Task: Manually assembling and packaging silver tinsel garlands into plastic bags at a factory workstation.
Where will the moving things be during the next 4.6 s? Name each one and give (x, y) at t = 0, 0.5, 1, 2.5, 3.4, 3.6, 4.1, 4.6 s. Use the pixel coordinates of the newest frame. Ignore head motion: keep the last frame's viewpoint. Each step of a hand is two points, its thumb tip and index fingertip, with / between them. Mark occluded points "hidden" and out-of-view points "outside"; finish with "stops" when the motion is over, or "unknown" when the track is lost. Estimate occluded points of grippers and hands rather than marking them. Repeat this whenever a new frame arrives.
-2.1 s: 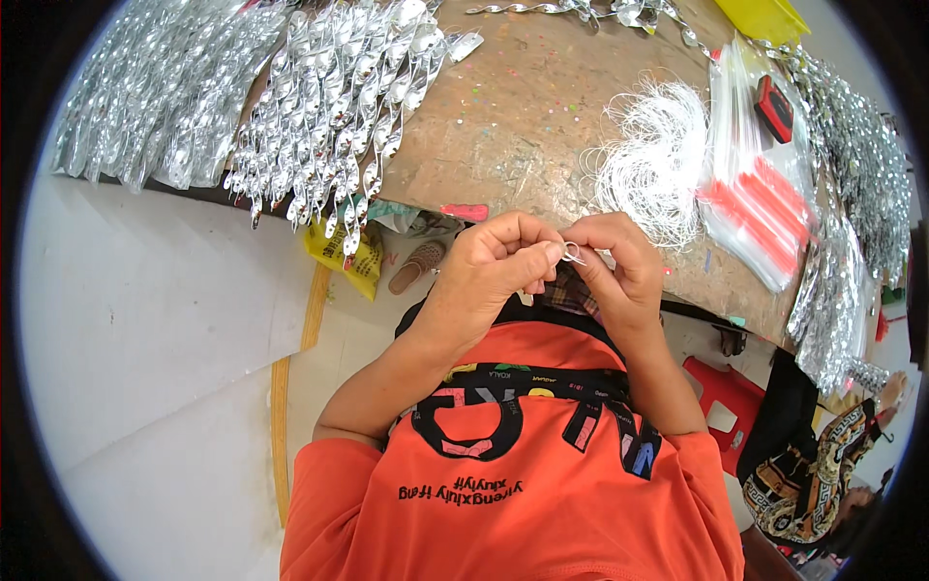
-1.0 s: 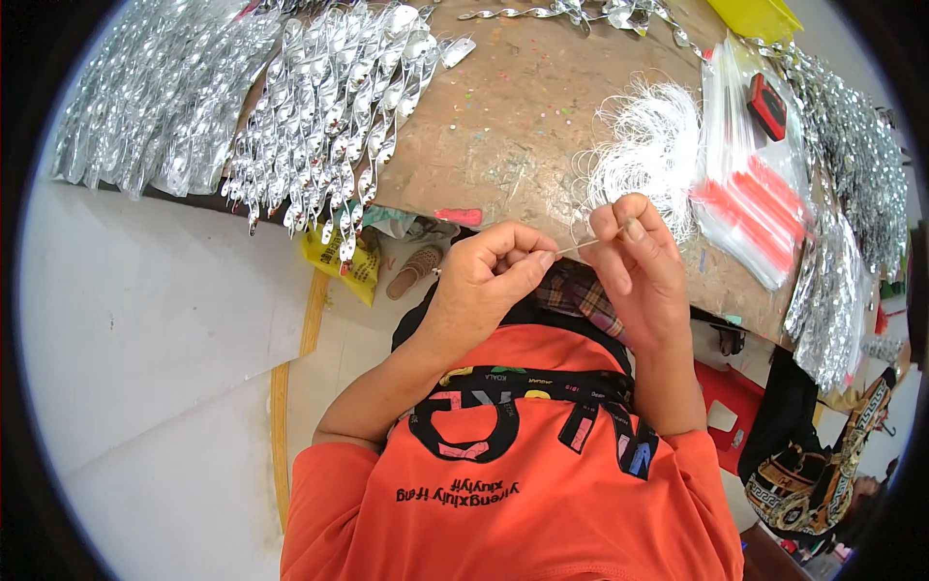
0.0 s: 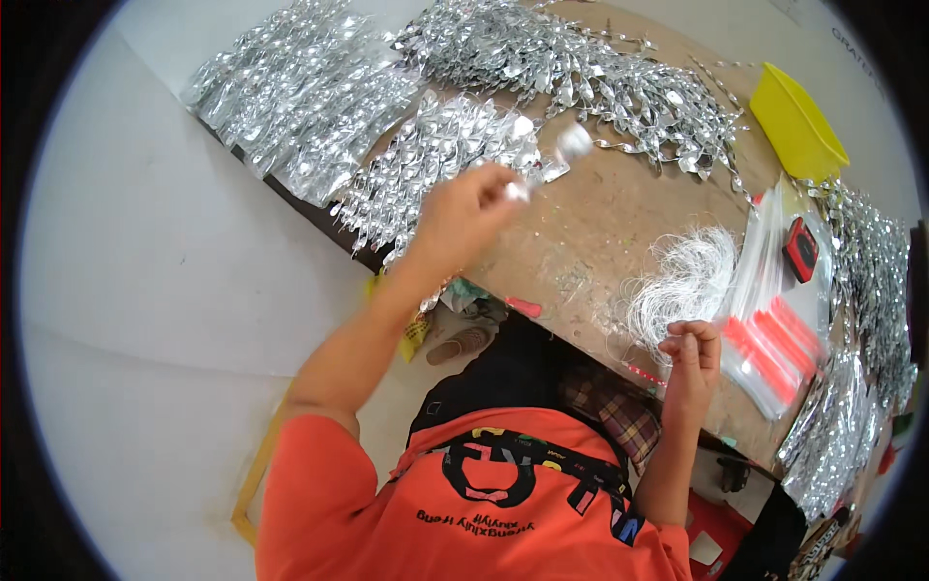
twisted silver strip: (515, 192) (491, 199) hidden hidden hidden hidden hidden hidden
twisted silver strip: hidden hidden hidden (545, 257) (536, 316) (551, 326) (571, 340) (595, 334)
left hand: (518, 205)/(519, 187) (491, 210)/(491, 185) (566, 295)/(568, 284) (567, 296)/(562, 241) (544, 317)/(549, 310) (558, 331)/(562, 327) (575, 347)/(576, 346) (603, 346)/(606, 349)
right hand: (691, 336)/(688, 328) (685, 306)/(682, 303) (679, 177)/(678, 164) (680, 269)/(671, 255) (685, 273)/(685, 267) (654, 349)/(654, 344) (642, 363)/(641, 359) (636, 346)/(639, 336)

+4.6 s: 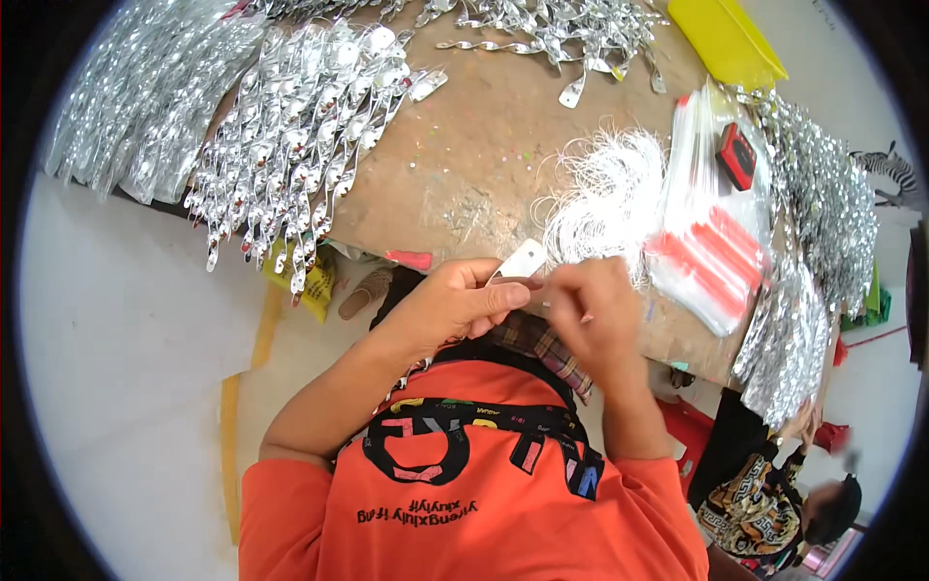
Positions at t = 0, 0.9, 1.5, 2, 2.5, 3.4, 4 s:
twisted silver strip: (507, 276) (485, 250) (483, 303) (483, 283) (499, 276) (506, 286) (515, 296)
left hand: (519, 292)/(523, 291) (504, 272)/(492, 273) (508, 336)/(500, 332) (513, 306)/(507, 300) (504, 291)/(524, 261) (516, 314)/(522, 267) (521, 324)/(532, 271)
right hand: (561, 286)/(563, 275) outside (521, 305)/(505, 291) (550, 305)/(550, 302) (556, 299)/(559, 300) (553, 293)/(558, 297) (548, 293)/(550, 293)

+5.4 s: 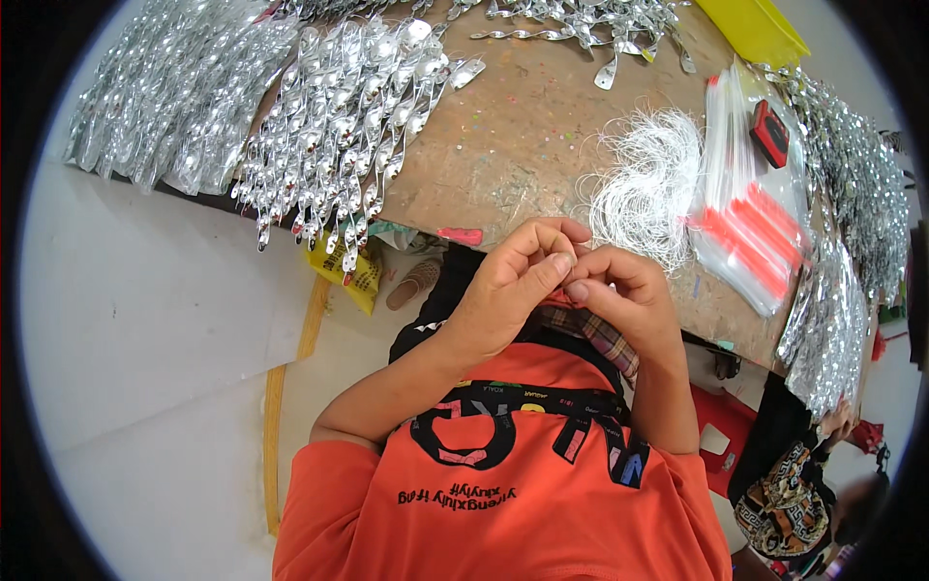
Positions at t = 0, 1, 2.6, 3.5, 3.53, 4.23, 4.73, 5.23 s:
twisted silver strip: (556, 295) (531, 268) (434, 299) (433, 298) (433, 298) (436, 298) (424, 303) (427, 303)
thin white string: (572, 264) (586, 249) (562, 264) (569, 260) (569, 260) (561, 265) (564, 270) (570, 271)
left hand: (565, 257)/(571, 263) (534, 274)/(534, 265) (550, 270)/(549, 266) (552, 264)/(561, 258) (552, 263)/(561, 257) (548, 272)/(550, 264) (554, 266)/(559, 266) (552, 269)/(558, 266)
right hand: (584, 284)/(575, 276) (647, 221)/(643, 224) (597, 271)/(597, 250) (578, 266)/(582, 264) (578, 267)/(582, 263) (577, 267)/(580, 254) (578, 273)/(580, 264) (579, 277)/(579, 267)

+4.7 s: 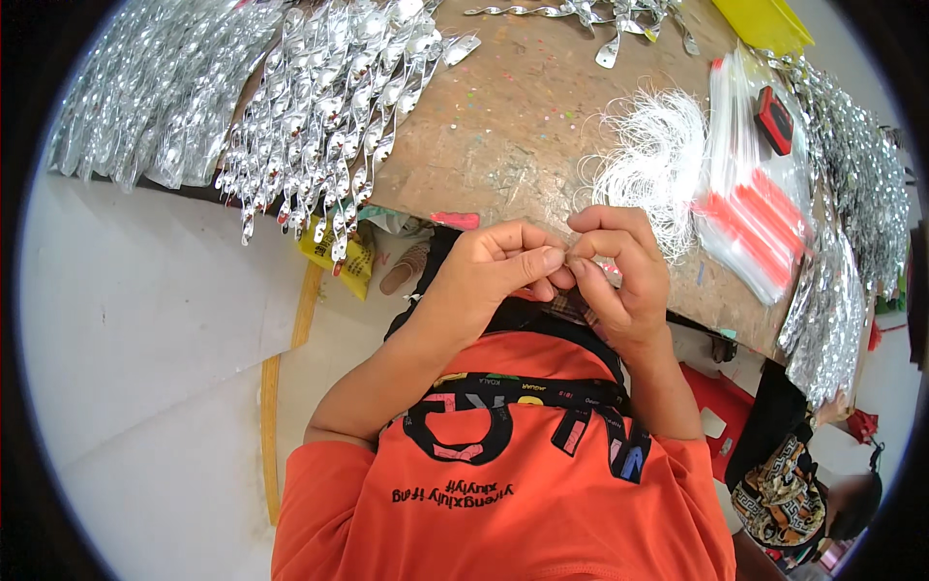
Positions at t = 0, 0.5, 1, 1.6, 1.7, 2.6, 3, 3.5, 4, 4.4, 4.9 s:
twisted silver strip: (417, 296) (419, 297) (423, 295) (417, 296) (432, 297) (545, 298) (411, 132) (328, 77) hidden hidden hidden
thin white string: (566, 259) (572, 260) (581, 254) (585, 247) (581, 241) (604, 289) (467, 67) hidden hidden hidden hidden
red and black portable radio: (774, 121) (774, 121) (774, 121) (774, 121) (774, 121) (774, 121) (774, 121) (779, 110) (779, 128) (732, 121) (595, 183)
left hand: (555, 254)/(560, 253) (553, 258)/(559, 255) (560, 259)/(565, 255) (556, 261)/(560, 261) (540, 261)/(546, 258) (544, 289)/(558, 273) (429, 160)/(428, 142) (318, 91)/(310, 61) (347, 87)/(341, 57) (352, 56)/(351, 32) (575, 204)/(565, 152)
right hand: (581, 261)/(583, 252) (581, 265)/(582, 255) (594, 248)/(599, 246) (639, 208)/(629, 211) (646, 205)/(636, 208) (698, 197)/(693, 198) (703, 196)/(698, 184) (752, 124)/(766, 117) (776, 126)/(790, 128) (748, 166)/(758, 140) (621, 242)/(673, 169)

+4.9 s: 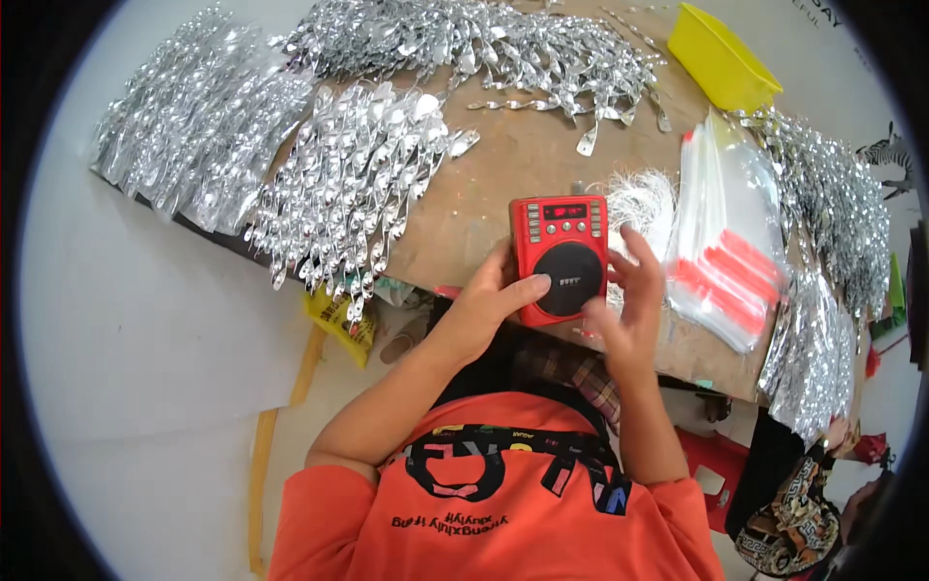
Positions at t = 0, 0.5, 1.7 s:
red and black portable radio: (560, 259) (579, 290) (579, 309)
left hand: (547, 276)/(543, 235) (535, 272)/(560, 254) (555, 334)/(541, 265)
right hand: (586, 305)/(629, 241) (615, 272)/(623, 225) (595, 280)/(598, 239)

